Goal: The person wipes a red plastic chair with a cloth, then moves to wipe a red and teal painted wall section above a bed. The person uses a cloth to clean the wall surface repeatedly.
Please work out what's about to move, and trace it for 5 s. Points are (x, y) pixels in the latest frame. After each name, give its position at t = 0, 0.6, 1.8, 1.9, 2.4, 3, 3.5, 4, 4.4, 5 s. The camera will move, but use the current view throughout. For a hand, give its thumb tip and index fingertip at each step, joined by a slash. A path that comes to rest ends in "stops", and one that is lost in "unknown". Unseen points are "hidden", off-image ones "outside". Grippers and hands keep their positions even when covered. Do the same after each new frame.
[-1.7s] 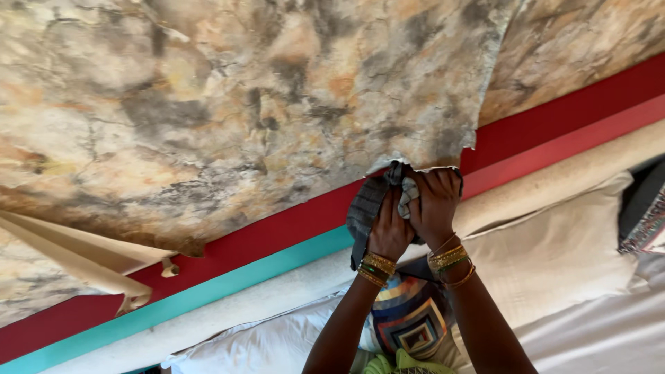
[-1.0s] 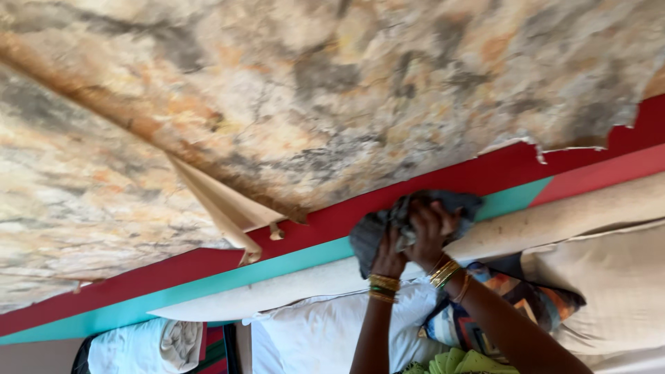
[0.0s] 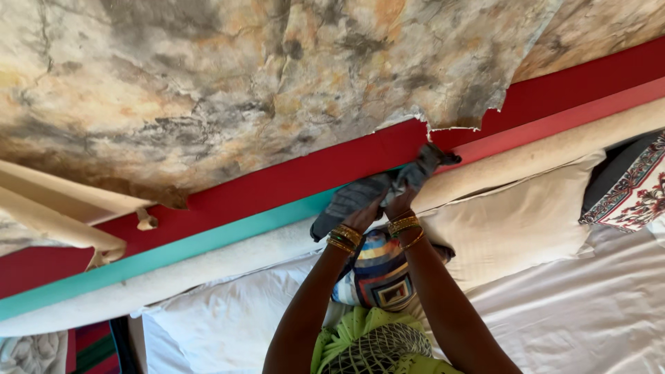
dark grey checked cloth: (387, 187) (343, 206) (308, 217) (321, 216) (390, 202) (314, 196) (374, 222) (431, 193) (414, 208) (277, 266)
left hand: (380, 212)/(388, 188) (333, 221)/(328, 197) (316, 224)/(298, 203) (330, 225)/(320, 205) (388, 221)/(385, 204) (312, 208)/(310, 201) (364, 222)/(341, 199) (414, 196)/(405, 173) (403, 225)/(401, 200) (308, 260)/(295, 241)
right hand: (386, 179)/(401, 164) (341, 215)/(366, 198) (298, 210)/(308, 200) (322, 205)/(331, 196) (409, 194)/(415, 183) (321, 185)/(330, 169) (392, 215)/(394, 202) (455, 183)/(455, 175) (431, 218)/(426, 200) (285, 278)/(281, 253)

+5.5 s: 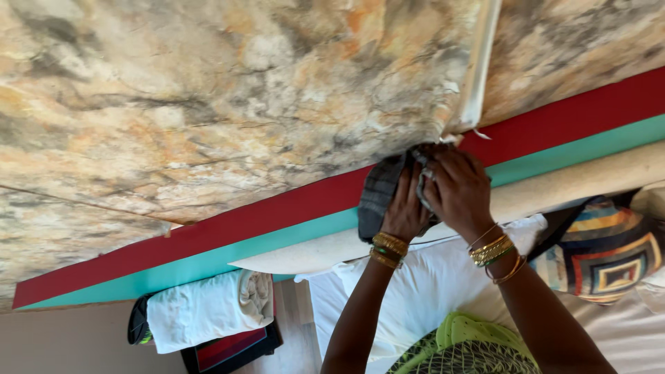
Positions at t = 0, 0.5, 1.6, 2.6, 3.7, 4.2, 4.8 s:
dark grey checked cloth: (414, 185) (398, 192) (412, 183) (265, 247) (332, 214) (415, 169) (383, 195)
left hand: (431, 196)/(423, 166) (408, 208)/(394, 178) (404, 209)/(396, 187) (254, 243)/(243, 232) (322, 218)/(315, 208) (415, 182)/(406, 161) (365, 208)/(356, 196)
right hand: (427, 179)/(430, 161) (415, 186)/(416, 170) (418, 188)/(415, 163) (255, 250)/(255, 228) (328, 219)/(325, 198) (418, 174)/(419, 152) (381, 215)/(381, 196)

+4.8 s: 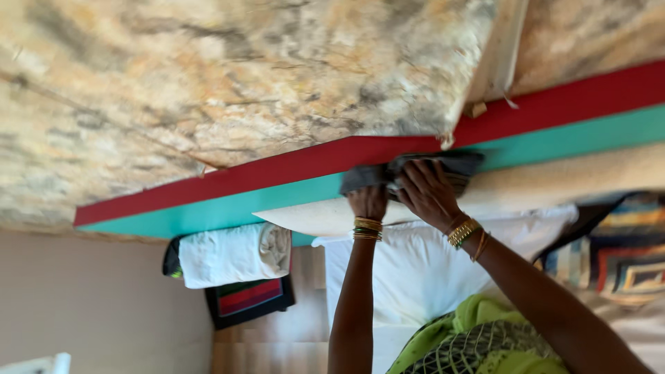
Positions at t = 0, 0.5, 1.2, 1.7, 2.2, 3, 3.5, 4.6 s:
dark grey checked cloth: (405, 175) (485, 169) (334, 194) (400, 148) (401, 143) (381, 116) (367, 112) (419, 149)
left hand: (386, 185)/(379, 172) (446, 187)/(443, 180) (331, 207)/(324, 191) (389, 181)/(380, 155) (384, 179)/(375, 156) (364, 152)/(362, 129) (365, 145)/(356, 119) (411, 172)/(401, 143)
right hand: (399, 193)/(403, 175) (509, 152)/(540, 133) (322, 202)/(324, 186) (400, 149)/(409, 131) (399, 148)/(406, 129) (377, 110)/(391, 102) (363, 110)/(370, 96) (415, 156)/(426, 132)

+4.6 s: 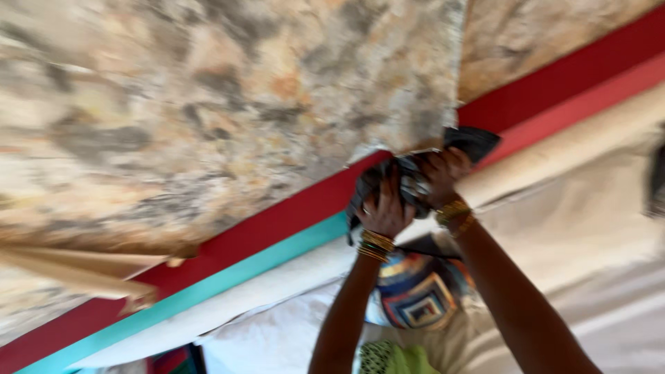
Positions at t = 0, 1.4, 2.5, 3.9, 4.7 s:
dark grey checked cloth: (412, 177) (440, 154) (526, 218) (586, 153) (523, 203)
left hand: (411, 201)/(394, 174) (426, 177)/(420, 156) (494, 246)/(487, 235) (575, 176)/(569, 137) (524, 225)/(509, 194)
right hand: (409, 184)/(414, 158) (440, 143)/(453, 127) (521, 211)/(541, 187) (594, 137)/(615, 119) (523, 204)/(533, 176)

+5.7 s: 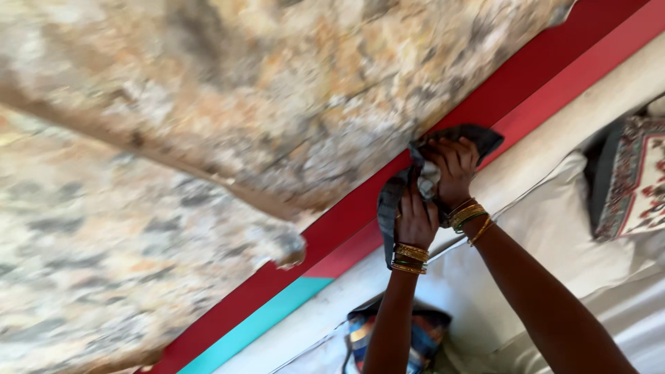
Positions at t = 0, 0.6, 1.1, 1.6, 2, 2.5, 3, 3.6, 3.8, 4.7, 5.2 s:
dark grey checked cloth: (426, 175) (354, 230) (423, 205) (423, 223) (404, 261) (404, 263) (420, 240) (374, 232) (398, 210) (372, 230) (392, 219)
left hand: (428, 204)/(412, 182) (361, 245)/(345, 226) (424, 220)/(416, 203) (409, 245)/(422, 222) (390, 291)/(399, 271) (402, 291)/(389, 274) (403, 261)/(405, 249) (351, 263)/(342, 261) (380, 260)/(361, 248) (357, 294)/(341, 284) (370, 245)/(340, 228)
right hand: (420, 173)/(428, 153) (359, 224)/(354, 204) (427, 187)/(436, 174) (430, 214)/(456, 195) (415, 259)/(417, 244) (424, 265)/(435, 252) (415, 244)/(432, 230) (361, 247)/(374, 223) (399, 212)/(404, 186) (379, 215)/(381, 189) (409, 206)/(415, 183)

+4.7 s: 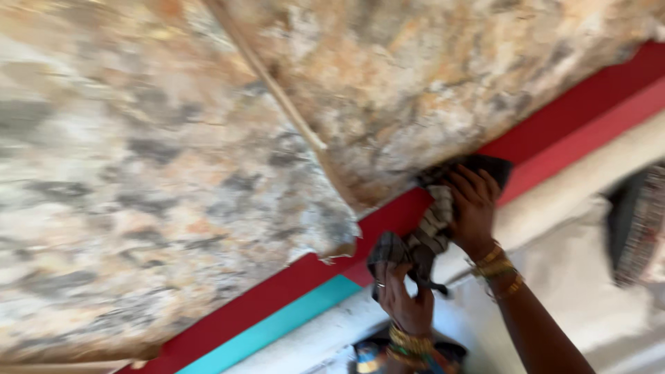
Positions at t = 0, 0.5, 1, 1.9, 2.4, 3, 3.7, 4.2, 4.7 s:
dark grey checked cloth: (434, 216) (443, 212) (467, 219) (460, 220) (438, 223) (475, 217) (477, 203) (425, 230) (406, 244)
left hand: (417, 275)/(405, 263) (420, 236)/(395, 217) (428, 245)/(423, 230) (431, 242)/(420, 230) (422, 239)/(416, 232) (444, 233)/(432, 221) (460, 214)/(483, 170) (408, 255)/(414, 214) (404, 269)/(391, 246)
right hand: (439, 203)/(443, 180) (459, 201)/(466, 180) (475, 223)/(495, 194) (457, 220)/(467, 199) (437, 223)/(438, 200) (494, 197)/(507, 177) (461, 217)/(482, 194) (426, 233)/(453, 206) (406, 256)/(405, 221)

